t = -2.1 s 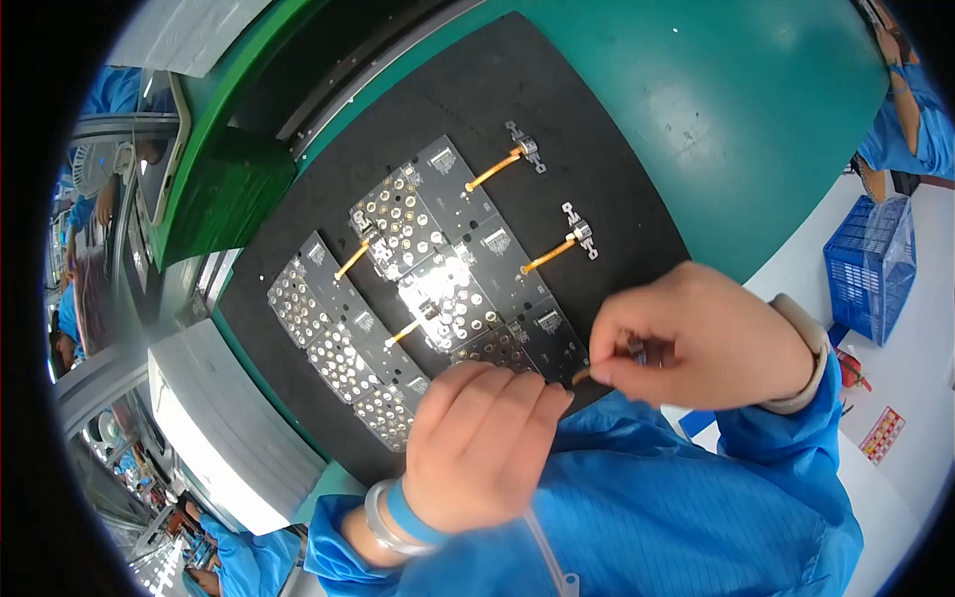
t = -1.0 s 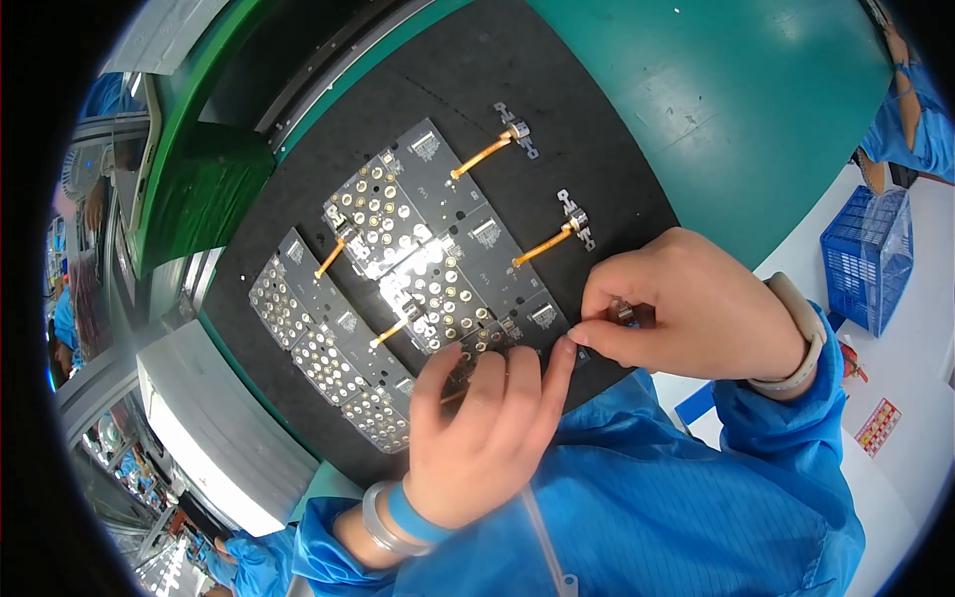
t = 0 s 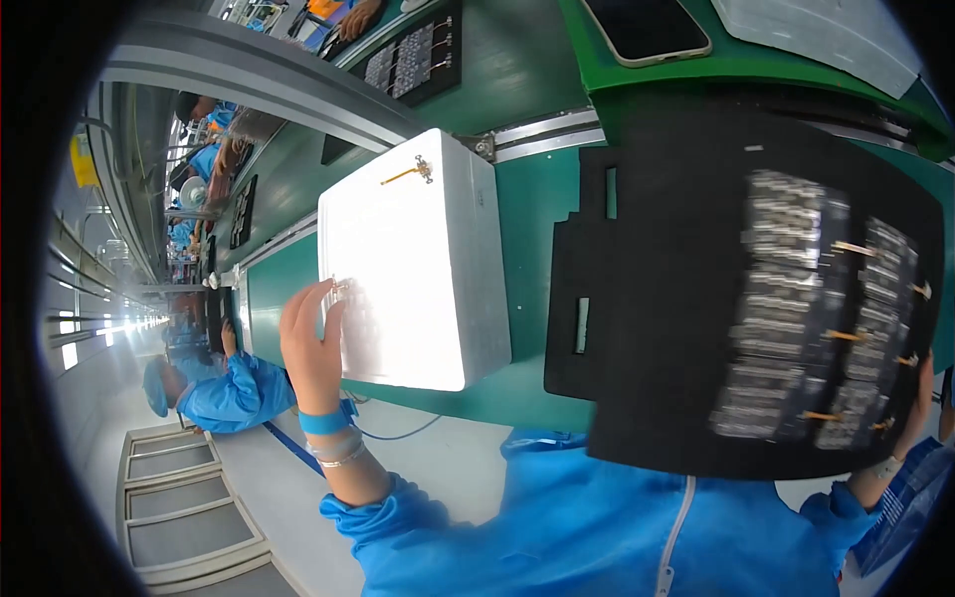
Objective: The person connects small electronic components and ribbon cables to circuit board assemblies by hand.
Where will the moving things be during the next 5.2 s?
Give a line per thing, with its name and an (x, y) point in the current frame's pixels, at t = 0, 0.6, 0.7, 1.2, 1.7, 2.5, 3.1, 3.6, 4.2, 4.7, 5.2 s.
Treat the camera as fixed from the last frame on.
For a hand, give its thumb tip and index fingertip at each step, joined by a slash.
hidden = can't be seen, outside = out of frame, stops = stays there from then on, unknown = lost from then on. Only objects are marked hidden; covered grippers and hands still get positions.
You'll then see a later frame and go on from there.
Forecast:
black foam tray with circuit boards: (783, 298) (936, 314) (936, 305) (936, 282) stops
orange ribbon cable with metal connector: hidden (341, 280) (395, 287) (770, 352) (735, 242) (737, 248) (738, 247) (753, 237) (746, 232) stops
orange ribbon cable with metal connector: (407, 173) (407, 173) (407, 173) (407, 173) (407, 173) (407, 173) (407, 173) (407, 173) (583, 242) (747, 330) (756, 273)
left hand: (331, 305)/(325, 288) (322, 301)/(320, 290) (377, 304)/(380, 290) (740, 396)/(767, 368) (661, 271)/(670, 232) (686, 282)/(707, 235) (690, 283)/(719, 235) (407, 239)/(398, 205) (645, 388)/(671, 351) (710, 371)/(717, 350) (661, 310)/(677, 284)
right hand: (917, 373)/(908, 340) (930, 424)/(927, 405) (933, 411)/(927, 400) (751, 381)/(741, 327) (743, 241)/(750, 249) (742, 244)/(757, 253) (739, 243)/(757, 251) (775, 221)/(775, 211) (705, 320)/(672, 321) (725, 352)/(720, 356) (746, 306)/(756, 312)

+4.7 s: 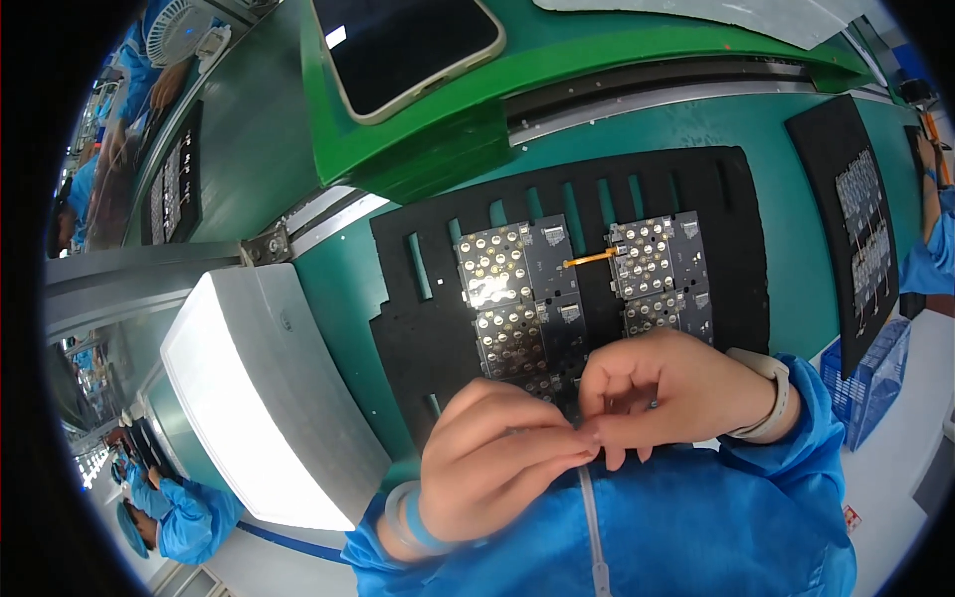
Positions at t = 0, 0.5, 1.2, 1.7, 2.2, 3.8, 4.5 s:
stack of empty white plastic trays: (264, 400) (264, 400) (264, 400) (264, 400) (264, 400) hidden outside
orange ribbon cable with metal connector: (604, 425) (610, 338) (609, 334) (612, 335) (600, 333) stops
left hand: (577, 456)/(576, 441) (506, 389)/(514, 360) (542, 401)/(563, 349) (546, 398)/(578, 345) (201, 521)/(178, 520) outside outside
right hand: (586, 442)/(585, 435) (609, 360)/(625, 357) (611, 342)/(630, 348) (610, 344)/(626, 333) (518, 448)/(521, 386) unknown

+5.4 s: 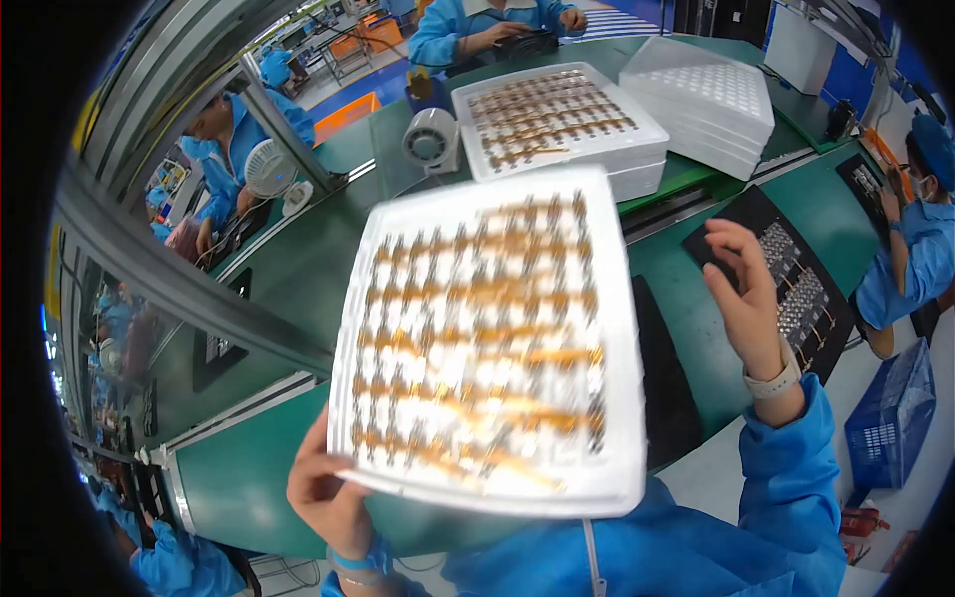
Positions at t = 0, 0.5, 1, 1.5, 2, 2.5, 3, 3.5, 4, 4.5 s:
slotted black foam tray with circuit boards: (664, 381) (563, 396) (565, 399) (557, 403) stops
white plastic tray of orange ribbon cables: (480, 340) (355, 483) (350, 455) (344, 451) stops
orange ribbon cable with metal connector: hidden hidden hidden hidden hidden hidden hidden (356, 473) (363, 462) (555, 505)
left hand: (370, 478)/(342, 461) (324, 569)/(310, 565) (344, 541)/(331, 535) (376, 504)/(366, 493) (357, 481)/(352, 472) (362, 478)/(353, 471) (361, 479)/(353, 472) (363, 480)/(352, 473) (354, 475)/(350, 464) (554, 532)/(572, 523)
right hand: (708, 273)/(710, 240) (677, 299)/(671, 290) (685, 295)/(677, 288) stops

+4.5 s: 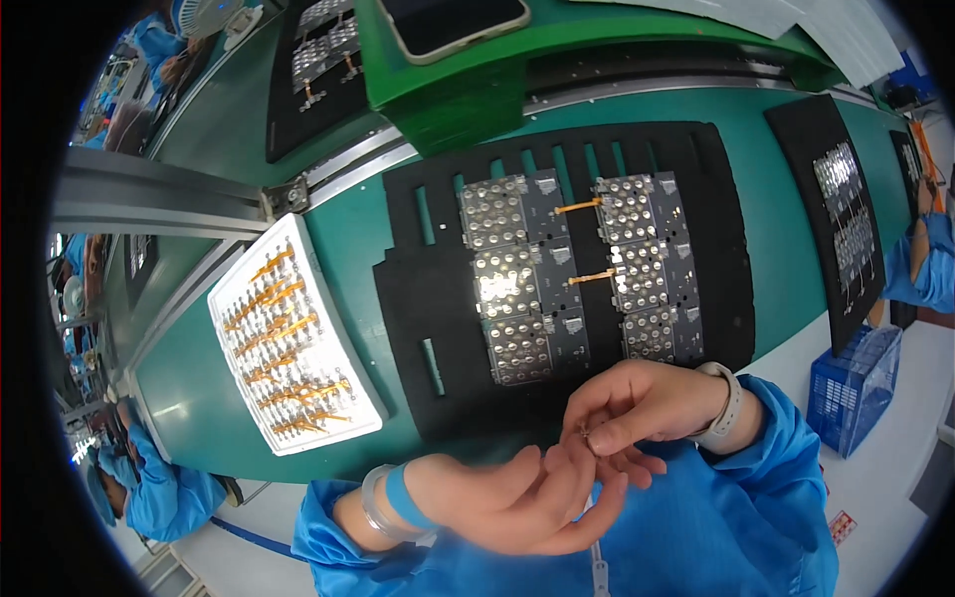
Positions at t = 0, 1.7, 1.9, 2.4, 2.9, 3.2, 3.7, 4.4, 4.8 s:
orange ribbon cable with metal connector: (585, 440) (599, 354) (602, 356) (603, 345) stops
orange ribbon cable with metal connector: hidden hidden hidden (665, 361) (682, 224) stops
left hand: (576, 474)/(604, 469) (532, 398)/(559, 358) (541, 397)/(572, 357) (635, 395)/(651, 357) (617, 255)/(627, 215) (624, 278)/(640, 228) (628, 275)/(653, 226) (659, 314)/(672, 280) (667, 382)/(676, 353)
right hand: (588, 429)/(564, 461) (601, 361)/(623, 368) (601, 362)/(620, 363) (672, 367)/(669, 360) (690, 221)/(698, 236) (681, 217)/(693, 235) (683, 219)/(691, 234) (700, 285)/(693, 282) (694, 286)/(703, 295)

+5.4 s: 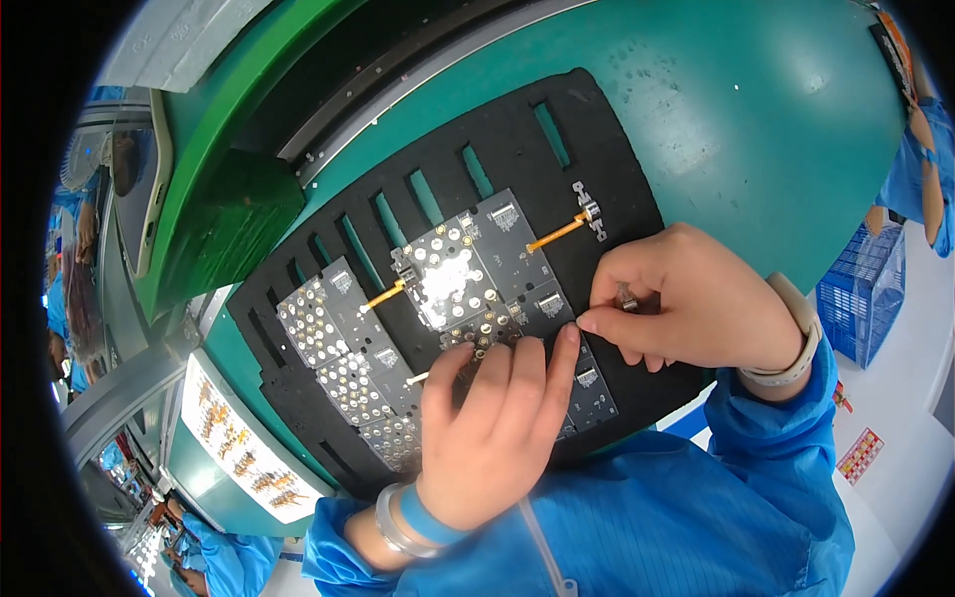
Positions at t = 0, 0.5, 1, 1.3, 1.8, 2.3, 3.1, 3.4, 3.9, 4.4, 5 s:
orange ribbon cable with metal connector: hidden hidden hidden hidden (300, 496) (310, 485) (578, 473) (602, 465) (622, 415) (617, 379) (617, 375)
left hand: (532, 403)/(553, 336) (526, 396)/(552, 339) (537, 400)/(555, 333) (547, 407)/(566, 346) (300, 505)/(288, 503) (305, 491)/(296, 490) (541, 520)/(549, 509) (582, 502)/(601, 488) (573, 467)/(577, 450) (546, 449)/(567, 397) (555, 449)/(578, 394)
right hand: (595, 324)/(616, 335) (595, 324)/(616, 336) (592, 321)/(616, 331) (627, 307)/(620, 275) (692, 249)/(681, 238) (664, 304)/(656, 299) (561, 499)/(545, 483) (594, 491)/(587, 475) (626, 427)/(630, 422) (614, 390)/(636, 382) (623, 394)/(641, 378)

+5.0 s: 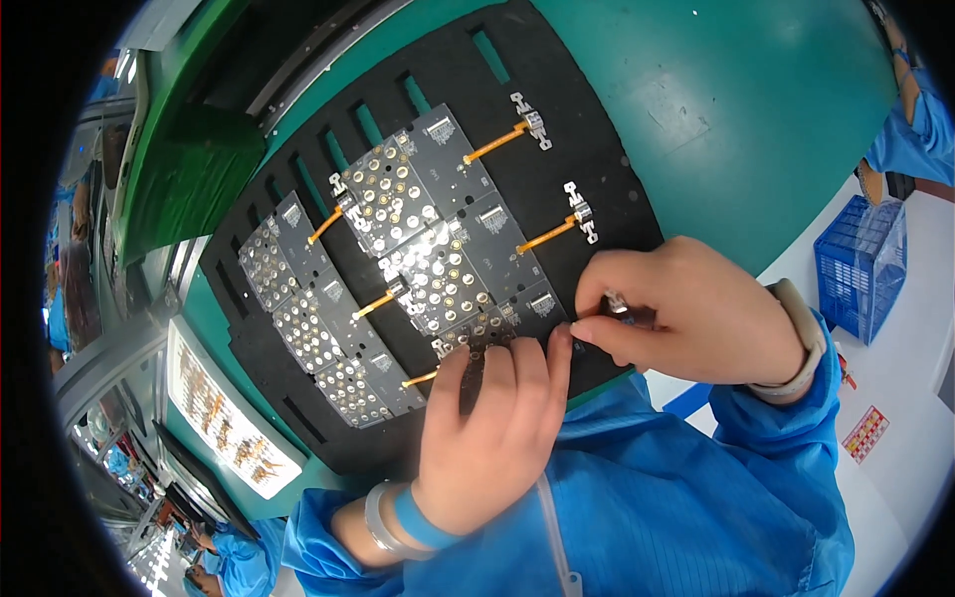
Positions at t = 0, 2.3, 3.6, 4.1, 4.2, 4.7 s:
black foam tray with circuit boards: hidden (215, 463) (256, 497) (503, 222) (511, 205) (511, 191)
left hand: (529, 402)/(550, 337) (256, 490)/(254, 478) (293, 578)/(272, 548) (246, 480)/(240, 469) (271, 470)/(261, 472) (301, 467)/(283, 459)

